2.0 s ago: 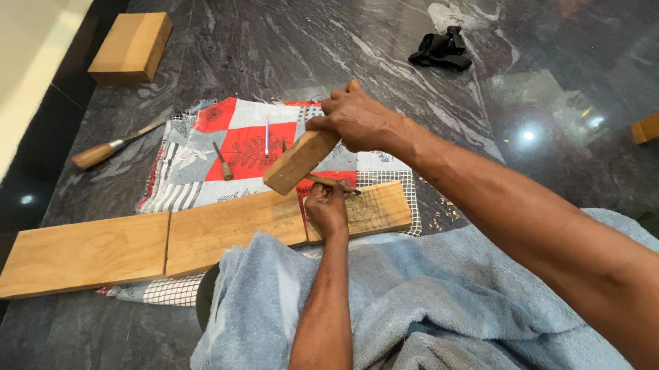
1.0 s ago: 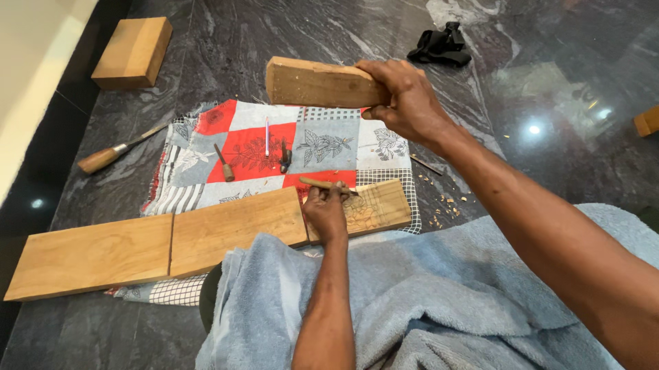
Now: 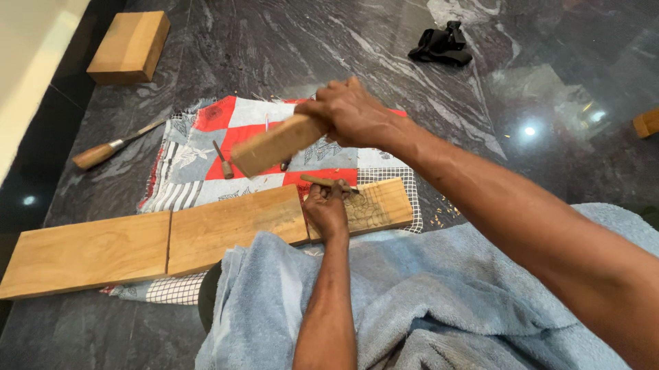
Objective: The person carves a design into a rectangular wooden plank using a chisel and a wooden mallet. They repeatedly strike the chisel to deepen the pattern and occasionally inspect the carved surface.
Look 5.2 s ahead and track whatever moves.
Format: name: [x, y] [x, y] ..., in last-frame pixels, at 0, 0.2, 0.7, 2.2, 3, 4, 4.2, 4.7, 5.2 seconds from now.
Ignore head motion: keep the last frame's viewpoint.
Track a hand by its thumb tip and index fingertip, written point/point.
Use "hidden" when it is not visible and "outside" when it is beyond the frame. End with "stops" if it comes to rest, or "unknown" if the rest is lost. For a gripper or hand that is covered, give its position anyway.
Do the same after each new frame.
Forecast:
wooden block mallet: [293, 136] [304, 152] [303, 155] [295, 142] [308, 151] [301, 104] [309, 147] [310, 148] [309, 153]
right hand: [326, 131]/[296, 114] [328, 133]/[296, 123] [329, 140]/[295, 126] [329, 141]/[295, 123] [335, 144]/[300, 125] [337, 122]/[311, 79] [334, 130]/[302, 112] [331, 135]/[300, 117] [333, 140]/[301, 121]

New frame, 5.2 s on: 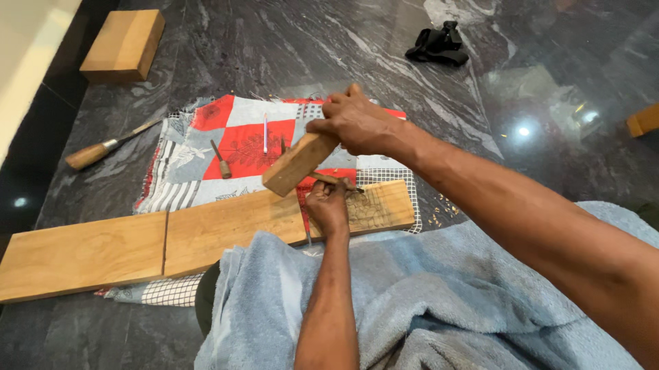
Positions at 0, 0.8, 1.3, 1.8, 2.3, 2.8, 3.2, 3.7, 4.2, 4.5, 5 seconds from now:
wooden block mallet: [309, 152] [317, 117] [316, 108] [317, 139] [313, 143] [307, 142] [313, 144] [429, 104] [454, 166] [452, 162] [447, 165]
slim wooden-handled carving chisel: [336, 182] [328, 179] [335, 175] [336, 176] [337, 176] [338, 176] [340, 177] [313, 173] [340, 165] [328, 158] [332, 174]
left hand: [342, 181]/[341, 179] [337, 177]/[334, 176] [345, 176]/[343, 177] [344, 175]/[343, 175] [346, 173]/[344, 173] [346, 173]/[346, 173] [348, 176]/[348, 175] [320, 169]/[317, 167] [357, 193]/[337, 173] [338, 165]/[324, 166] [336, 180]/[328, 182]
right hand: [332, 139]/[301, 121] [348, 131]/[325, 98] [347, 123]/[326, 85] [344, 132]/[313, 107] [342, 139]/[312, 113] [341, 140]/[310, 120] [343, 136]/[312, 117] [427, 153]/[433, 119] [440, 175]/[447, 182] [440, 175]/[447, 180] [436, 177]/[443, 184]

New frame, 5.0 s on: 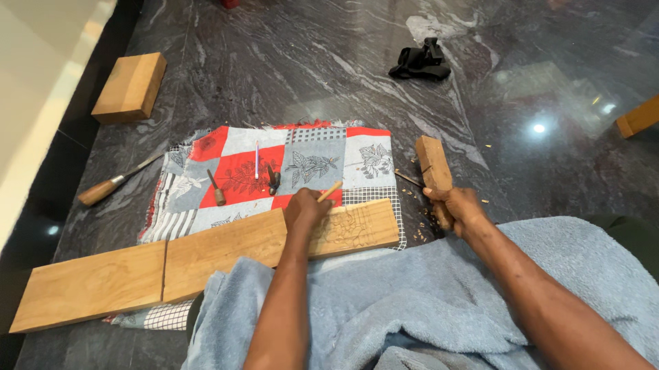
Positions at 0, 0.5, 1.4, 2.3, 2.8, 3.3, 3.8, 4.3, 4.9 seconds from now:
wooden block mallet: [437, 179] [435, 187] [433, 189] [431, 192] [429, 192] [427, 196] [426, 195] [435, 162] [436, 161]
slim wooden-handled carving chisel: [325, 194] [305, 192] [319, 196] [359, 182] [364, 190] stops
left hand: [329, 200]/[322, 202] [314, 191]/[317, 189] [332, 195]/[332, 191] [357, 192]/[359, 186] [354, 197]/[358, 197] [353, 199]/[360, 197] [353, 198]/[360, 195] [356, 201]/[357, 195] [359, 200]/[359, 196]
right hand: [427, 192]/[434, 198] [425, 199]/[428, 204] [423, 201]/[427, 208] [420, 205]/[427, 209] [419, 206]/[425, 211] [418, 212]/[422, 215] [422, 211]/[424, 213] [430, 205]/[443, 188] [430, 207]/[447, 184]

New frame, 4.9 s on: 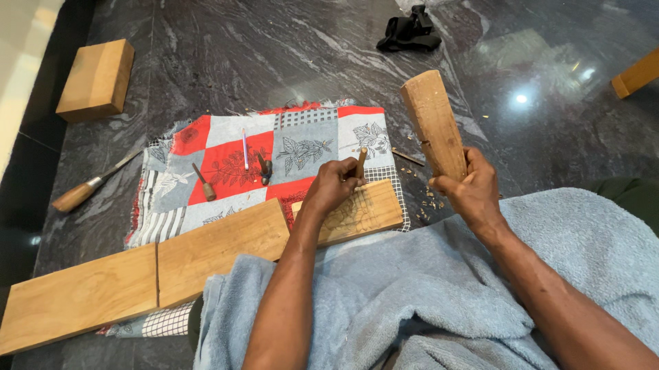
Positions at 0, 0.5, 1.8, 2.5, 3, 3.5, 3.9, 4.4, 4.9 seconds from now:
wooden block mallet: [438, 133] [413, 136] [466, 132] [466, 127] [457, 98] [396, 148] [429, 134] [456, 128] [395, 154]
right hand: [434, 181]/[450, 156] [431, 175]/[439, 129] [457, 185]/[474, 142] [459, 179]/[478, 130] [448, 156]/[472, 100] [437, 165]/[427, 115] [443, 175]/[452, 123] [456, 177]/[480, 120] [437, 175]/[418, 132]

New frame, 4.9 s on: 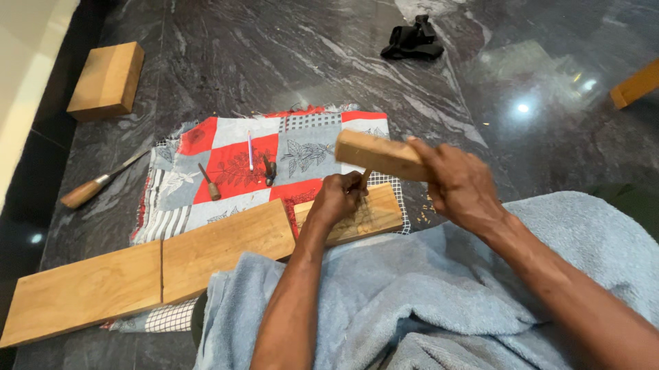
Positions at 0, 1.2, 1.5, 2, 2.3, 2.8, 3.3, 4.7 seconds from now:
wooden block mallet: [392, 159] [449, 104] [424, 147] [449, 146] [451, 145] [446, 149] [334, 131] [383, 112]
slim wooden-handled carving chisel: [364, 182] [362, 187] [348, 174] [310, 192] [317, 194] [321, 193] [330, 189] [330, 191]
left hand: [357, 188]/[363, 184] [359, 195]/[363, 192] [349, 181]/[353, 180] [320, 188]/[316, 184] [327, 191]/[328, 189] [330, 190]/[331, 188] [343, 189]/[343, 190] [343, 191]/[342, 195]
right hand: [433, 181]/[415, 139] [441, 165]/[464, 107] [437, 190]/[449, 137] [449, 196]/[468, 145] [449, 195]/[468, 145] [447, 199]/[464, 151] [380, 149]/[349, 111] [407, 160]/[410, 98]

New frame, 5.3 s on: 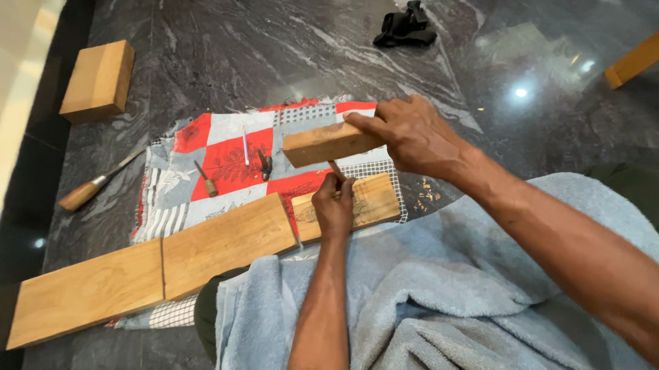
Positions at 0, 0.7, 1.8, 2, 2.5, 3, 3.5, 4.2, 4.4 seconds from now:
wooden block mallet: [345, 140] [429, 104] [352, 110] [350, 141] [428, 132] [443, 163] [447, 160] [443, 163] [443, 163]
slim wooden-handled carving chisel: [340, 176] [322, 179] [337, 177] [344, 177] [289, 178] [288, 176] [291, 176] [291, 182] [295, 179]
left hand: [351, 179]/[346, 182] [333, 176]/[334, 176] [349, 178]/[348, 184] [354, 177]/[348, 180] [296, 172]/[297, 171] [296, 169]/[298, 168] [302, 170]/[301, 170] [302, 176]/[303, 175] [305, 175]/[307, 175]
right hand: [381, 132]/[347, 113] [435, 155]/[453, 98] [394, 139]/[375, 88] [393, 146]/[367, 111] [428, 177]/[435, 138] [435, 174]/[433, 176] stops

